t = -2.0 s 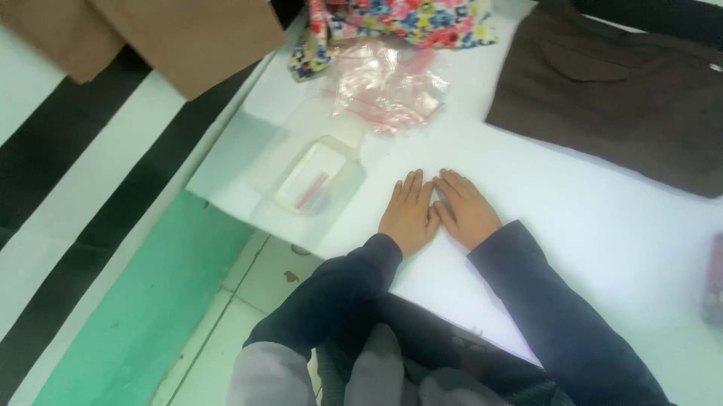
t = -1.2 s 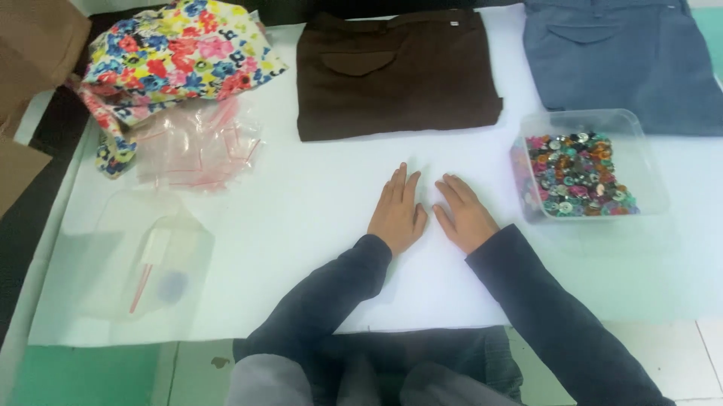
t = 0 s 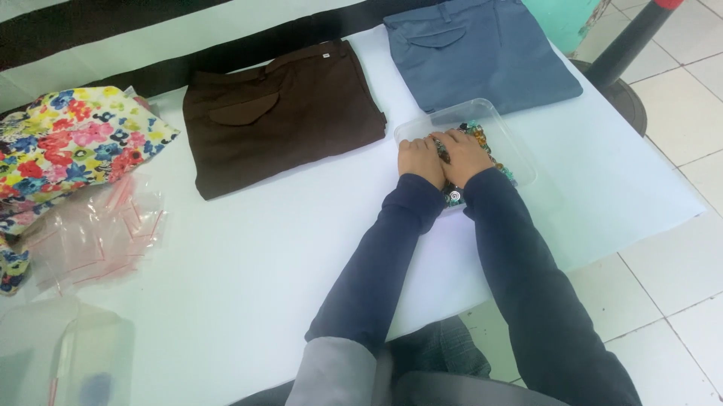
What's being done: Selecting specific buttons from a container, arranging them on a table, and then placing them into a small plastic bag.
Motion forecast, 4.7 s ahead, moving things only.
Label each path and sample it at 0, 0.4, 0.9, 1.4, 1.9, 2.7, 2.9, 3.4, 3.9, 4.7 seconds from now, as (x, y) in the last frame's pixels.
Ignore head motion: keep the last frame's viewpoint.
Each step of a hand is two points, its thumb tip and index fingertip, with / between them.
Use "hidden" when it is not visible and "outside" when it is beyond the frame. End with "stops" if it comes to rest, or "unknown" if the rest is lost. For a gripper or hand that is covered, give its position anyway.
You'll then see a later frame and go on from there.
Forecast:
left hand: (437, 162)/(429, 142) (431, 161)/(429, 142) (435, 159)/(432, 145) (433, 158)/(433, 149) (439, 154)/(440, 138) (443, 151)/(445, 129) (454, 159)/(449, 139) (450, 161)/(441, 148) (438, 157)/(442, 131) (449, 179)/(454, 162)
right hand: (436, 158)/(432, 136) (433, 158)/(437, 141) (441, 157)/(442, 143) (442, 147)/(444, 142) (450, 127)/(453, 136) (457, 128)/(452, 122) (460, 131)/(457, 126) (471, 143)/(463, 131) (460, 150)/(449, 144) (455, 183)/(454, 156)

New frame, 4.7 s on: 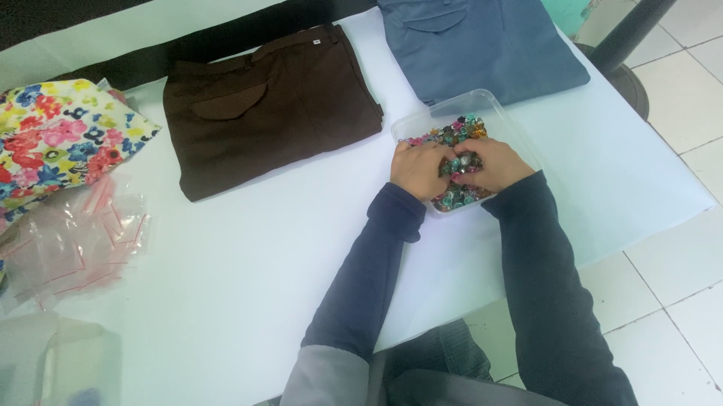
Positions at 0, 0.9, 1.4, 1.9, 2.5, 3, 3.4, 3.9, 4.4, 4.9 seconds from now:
left hand: (447, 177)/(452, 158) (447, 163)/(447, 150) (445, 159)/(442, 157) (449, 164)/(444, 159) (418, 149)/(426, 143) (296, 214)/(298, 207) (310, 218)/(307, 213) (315, 219)/(313, 214) (317, 220)/(312, 209) (334, 216)/(327, 196)
right hand: (452, 181)/(451, 151) (462, 162)/(452, 145) (460, 158)/(456, 149) (454, 157)/(453, 151) (423, 154)/(423, 141) (317, 211)/(311, 204) (324, 217)/(314, 206) (324, 218)/(314, 202) (327, 218)/(315, 202) (332, 198)/(327, 192)

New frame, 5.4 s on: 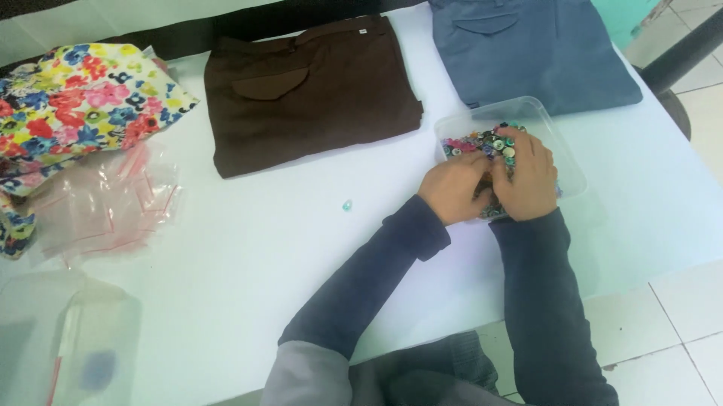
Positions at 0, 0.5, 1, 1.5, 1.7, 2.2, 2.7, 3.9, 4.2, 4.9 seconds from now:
left hand: (487, 192)/(487, 167) (489, 198)/(481, 169) (479, 180)/(475, 172) (481, 164)/(484, 154) (486, 162)/(491, 152) (488, 161)/(495, 145) (497, 165)/(491, 160) (499, 166)/(498, 158) (494, 163)/(489, 156) (490, 157)/(488, 152)
right hand: (499, 160)/(500, 134) (481, 183)/(478, 153) (492, 174)/(490, 159) (496, 158)/(494, 145) (499, 155)/(495, 140) (499, 161)/(495, 146) (494, 174)/(492, 151) (511, 178)/(497, 137) (505, 174)/(498, 129) (498, 158)/(490, 147)

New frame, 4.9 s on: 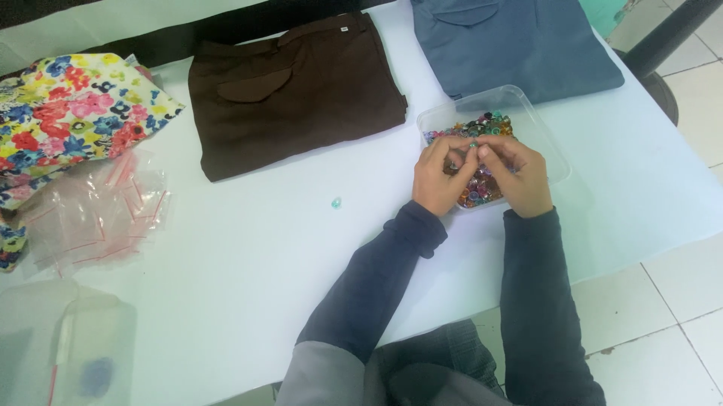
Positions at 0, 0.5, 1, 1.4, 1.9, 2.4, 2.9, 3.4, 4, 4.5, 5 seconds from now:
translucent teal button: (337, 203) (337, 203) (337, 203) (346, 198) stops
translucent teal button: (473, 145) (380, 164) (324, 198) (331, 199) stops
left hand: (475, 151)/(472, 146) (386, 165)/(383, 161) (329, 201)/(324, 197) (333, 205)/(330, 198) (336, 207)/(334, 199) (336, 208)/(334, 199) (336, 208)/(334, 198) (336, 209)/(331, 190) (455, 196)/(454, 181) (479, 196)/(467, 154) (466, 181)/(459, 161)
right hand: (483, 151)/(474, 141) (389, 162)/(384, 160) (332, 214)/(332, 191) (346, 202)/(346, 195) (346, 203)/(350, 192) (349, 201)/(350, 193) (349, 202)/(350, 191) (347, 203)/(347, 187) (451, 178)/(448, 151) (482, 193)/(477, 149) (481, 178)/(475, 152)

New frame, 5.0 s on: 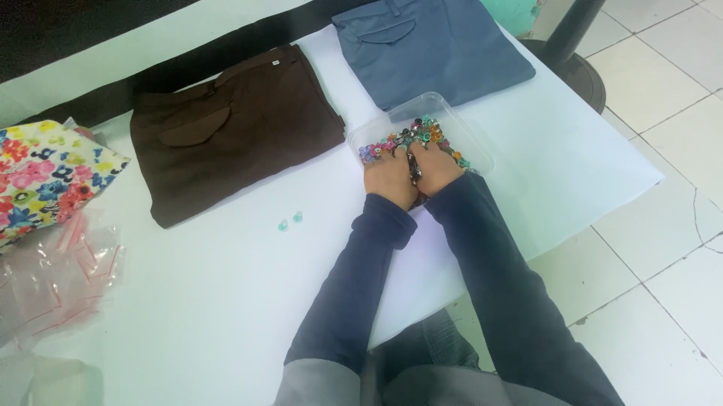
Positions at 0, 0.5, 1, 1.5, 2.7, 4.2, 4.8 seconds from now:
translucent teal button: hidden hidden hidden hidden (406, 143) (302, 212) (302, 210)
left hand: (410, 183)/(400, 165) (418, 171)/(410, 136) (408, 160)/(403, 132) (430, 164)/(425, 160) (404, 149)/(403, 146) (271, 235)/(270, 226) (272, 238)/(271, 224)
right hand: (423, 178)/(414, 154) (420, 150)/(417, 143) (418, 150)/(406, 145) (409, 167)/(406, 150) (410, 147)/(407, 143) (305, 217)/(303, 210) (298, 224)/(296, 209)

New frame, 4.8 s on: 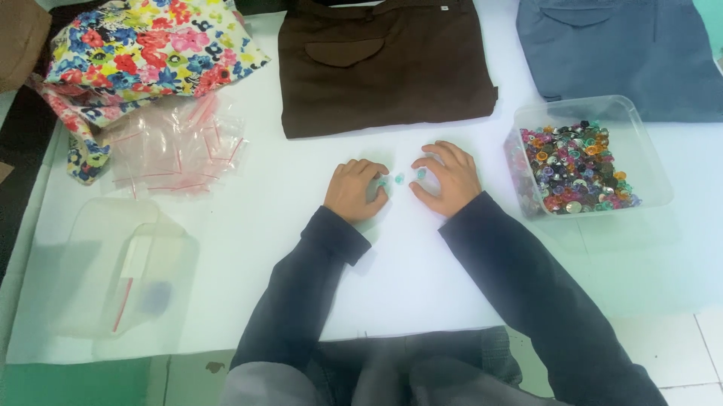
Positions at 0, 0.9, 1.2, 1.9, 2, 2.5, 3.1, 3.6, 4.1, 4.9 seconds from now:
left hand: (382, 190)/(385, 175) (380, 186)/(379, 178) (383, 187)/(380, 175) (380, 186)/(377, 176) (380, 187)/(377, 177) (378, 186)/(375, 176) (381, 188)/(379, 165) (431, 175)/(436, 150) (566, 202)/(568, 141) (554, 178)/(550, 151)
right hand: (412, 186)/(414, 171) (404, 183)/(405, 174) (404, 183)/(405, 173) (406, 182)/(405, 176) (406, 182)/(405, 175) (423, 178)/(420, 171) (421, 179)/(419, 169) (459, 179)/(455, 165) (572, 189)/(593, 138) (560, 170)/(567, 140)

